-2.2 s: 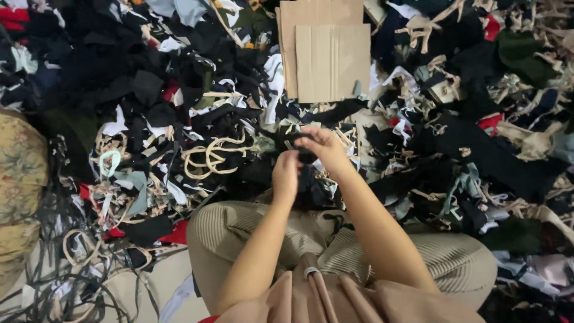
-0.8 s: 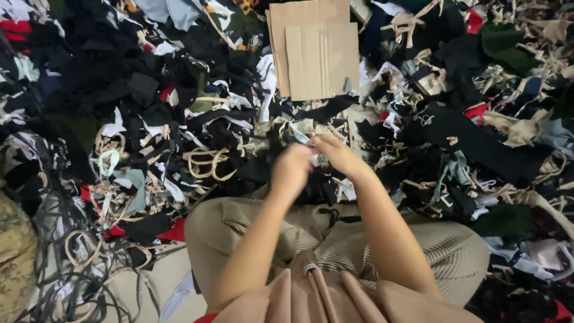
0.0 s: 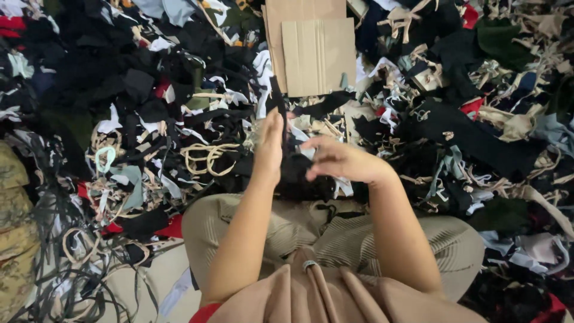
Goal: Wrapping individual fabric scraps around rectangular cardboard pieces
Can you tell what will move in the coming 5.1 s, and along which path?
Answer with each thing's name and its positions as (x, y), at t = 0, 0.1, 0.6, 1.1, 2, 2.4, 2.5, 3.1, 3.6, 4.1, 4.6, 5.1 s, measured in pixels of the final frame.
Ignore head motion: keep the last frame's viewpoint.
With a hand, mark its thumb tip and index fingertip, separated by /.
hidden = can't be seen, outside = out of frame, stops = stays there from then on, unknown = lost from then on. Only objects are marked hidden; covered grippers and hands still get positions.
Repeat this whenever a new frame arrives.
narrow black fabric strip: (283, 126) (317, 148) (322, 154) (340, 154) (329, 157) (324, 148) (326, 141) (293, 159) (302, 148) (307, 147) (317, 129) (291, 163)
left hand: (277, 119)/(283, 112) (299, 136)/(316, 140) (322, 148)/(320, 143) (309, 158)/(316, 149) (307, 160)/(315, 148) (324, 154)/(318, 125) (320, 174)/(312, 140) (285, 155)/(300, 138) (308, 156)/(290, 129) (295, 161)/(293, 155) (309, 164)/(305, 137) (291, 139)/(294, 149)
right hand: (313, 170)/(300, 148) (318, 148)/(318, 126) (311, 165)/(310, 159) (354, 141)/(360, 133) (332, 169)/(337, 143) (316, 150)/(313, 135) (319, 134)/(316, 124) (305, 185)/(308, 143) (304, 160)/(306, 153) (303, 162)/(306, 137) (308, 138)/(321, 118) (299, 183)/(295, 151)

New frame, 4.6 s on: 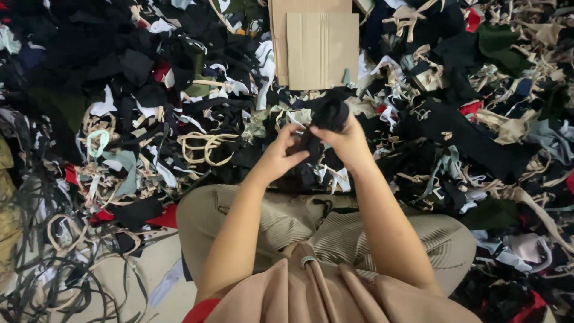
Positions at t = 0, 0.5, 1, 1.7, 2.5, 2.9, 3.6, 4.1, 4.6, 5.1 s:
narrow black fabric strip: (325, 121) (297, 154) (286, 149) (291, 155) (303, 145) stops
long wide black fabric scrap: (474, 144) (474, 144) (474, 144) (474, 144) (474, 144) (474, 144) (474, 144) (468, 139) (467, 138) (413, 130)
left hand: (311, 158)/(308, 130) (294, 132)/(296, 142) (288, 134)/(283, 134) (288, 147)/(276, 142) (296, 152)/(293, 134) (314, 157)/(314, 135) (310, 139)/(309, 121) (398, 123)/(396, 117) (439, 113)/(433, 117) (380, 92)/(370, 101)
right hand: (311, 131)/(325, 112) (299, 177)/(297, 144) (283, 163)/(291, 153) (300, 173)/(309, 157) (300, 165)/(302, 146) (317, 149)/(325, 128) (317, 137)/(325, 119) (408, 133)/(407, 125) (454, 130)/(440, 134) (453, 129)/(463, 133)

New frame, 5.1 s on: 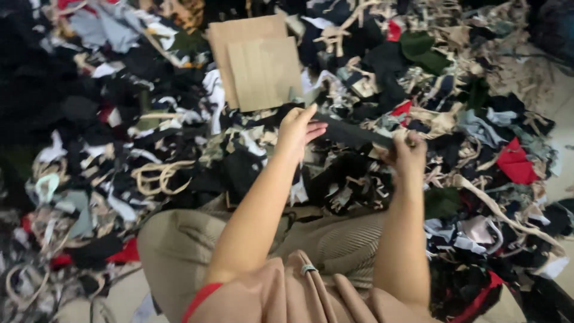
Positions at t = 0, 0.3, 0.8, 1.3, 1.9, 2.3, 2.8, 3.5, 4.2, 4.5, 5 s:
long wide black fabric scrap: (354, 135) (324, 123) (270, 176) (267, 172) (272, 182) (269, 185) (266, 185) (268, 183) (261, 178) stops
left hand: (315, 105)/(310, 114) (276, 110)/(269, 110) (231, 185)/(234, 178) (278, 197)/(264, 171) (236, 196)/(238, 194) (238, 189)/(235, 190) (248, 183)/(249, 176) (240, 175)/(240, 166) (271, 170)/(263, 153) (270, 174)/(264, 155) (305, 165)/(308, 155)
right hand: (394, 129)/(405, 131) (377, 122)/(377, 115) (313, 179)/(312, 169) (297, 162)/(298, 149) (314, 185)/(318, 174) (318, 185)/(322, 178) (294, 182)/(294, 175) (307, 173)/(307, 170) (272, 175)/(279, 153) (272, 177)/(278, 157) (336, 164)/(334, 158)

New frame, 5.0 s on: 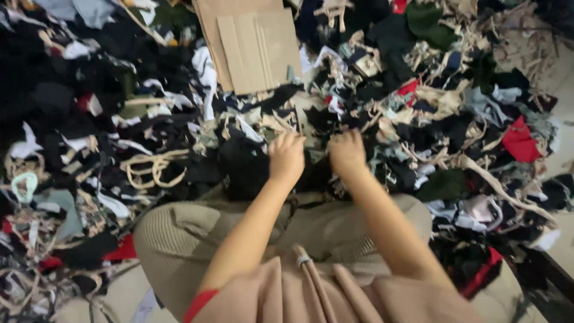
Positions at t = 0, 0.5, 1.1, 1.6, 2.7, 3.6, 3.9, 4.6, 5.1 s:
curved black fabric scrap: (393, 38) (393, 38) (393, 38) (393, 38) (387, 80) (316, 132) (277, 155) (273, 146) (262, 148)
left hand: (303, 151)/(305, 140) (333, 153)/(336, 147) (353, 149)/(351, 136) (368, 73)/(370, 66) (376, 92)/(374, 73) (263, 131)/(262, 121) (247, 128)/(250, 126) (280, 149)/(263, 141) (238, 148)/(221, 135)
right hand: (334, 148)/(331, 143) (347, 144)/(344, 143) (364, 130)/(357, 126) (379, 86)/(384, 64) (430, 70)/(413, 54) (339, 124)/(340, 118) (300, 141)/(300, 131) (269, 146)/(272, 112) (287, 144)/(291, 132)

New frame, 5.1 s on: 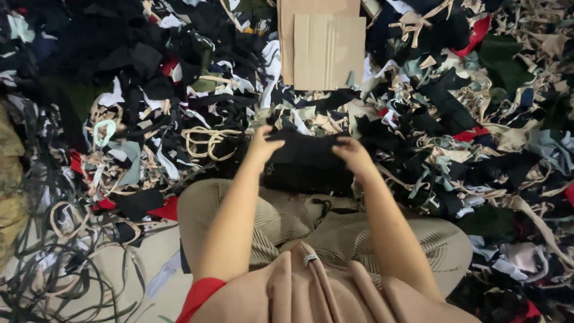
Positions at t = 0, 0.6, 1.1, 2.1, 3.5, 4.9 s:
curved black fabric scrap: (307, 148) (310, 145) (327, 150) (302, 152) stops
small square black fabric scrap: hidden (367, 130) (367, 130) (367, 121) (293, 119) (294, 121)
left hand: (284, 143)/(270, 128) (270, 142)/(278, 126) (324, 159)/(316, 130) (334, 143)/(320, 119) (271, 125)/(266, 126) (347, 154)/(350, 147)
right hand: (333, 149)/(338, 139) (345, 155)/(349, 141) (354, 141)/(356, 139) (380, 121)/(383, 103) (311, 123)/(320, 111) (385, 148)/(384, 142)

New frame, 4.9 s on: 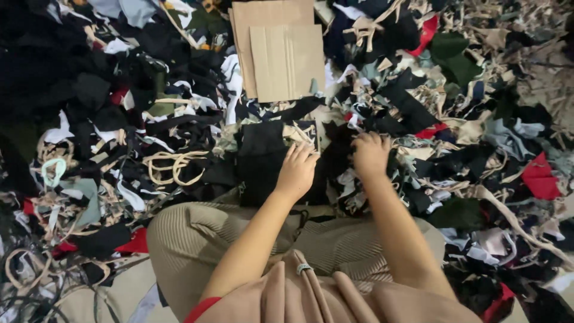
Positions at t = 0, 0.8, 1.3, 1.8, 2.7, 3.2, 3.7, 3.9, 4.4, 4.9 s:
oblong black fabric scrap: (345, 151) (379, 147) (347, 176) (333, 134) hidden hidden hidden hidden hidden hidden
rectangular black fabric scrap: (410, 106) (410, 106) (410, 106) (410, 106) (384, 151) (402, 143) (402, 137) (365, 147) (290, 151) (296, 145)
left hand: (317, 163)/(319, 155) (366, 143)/(367, 135) (348, 203)/(347, 203) (322, 130)/(325, 122) (375, 151)/(379, 142) (412, 130)/(411, 125) (426, 121)/(421, 128) (354, 163)/(355, 145) (268, 134)/(273, 125) (281, 144)/(279, 122)
right hand: (355, 150)/(354, 145) (420, 135)/(414, 126) (340, 144)/(332, 136) (340, 134)/(341, 126) (384, 180)/(381, 177) (410, 159)/(403, 147) (482, 125)/(437, 116) (389, 133)/(389, 129) (306, 142)/(310, 138) (315, 148)/(312, 131)

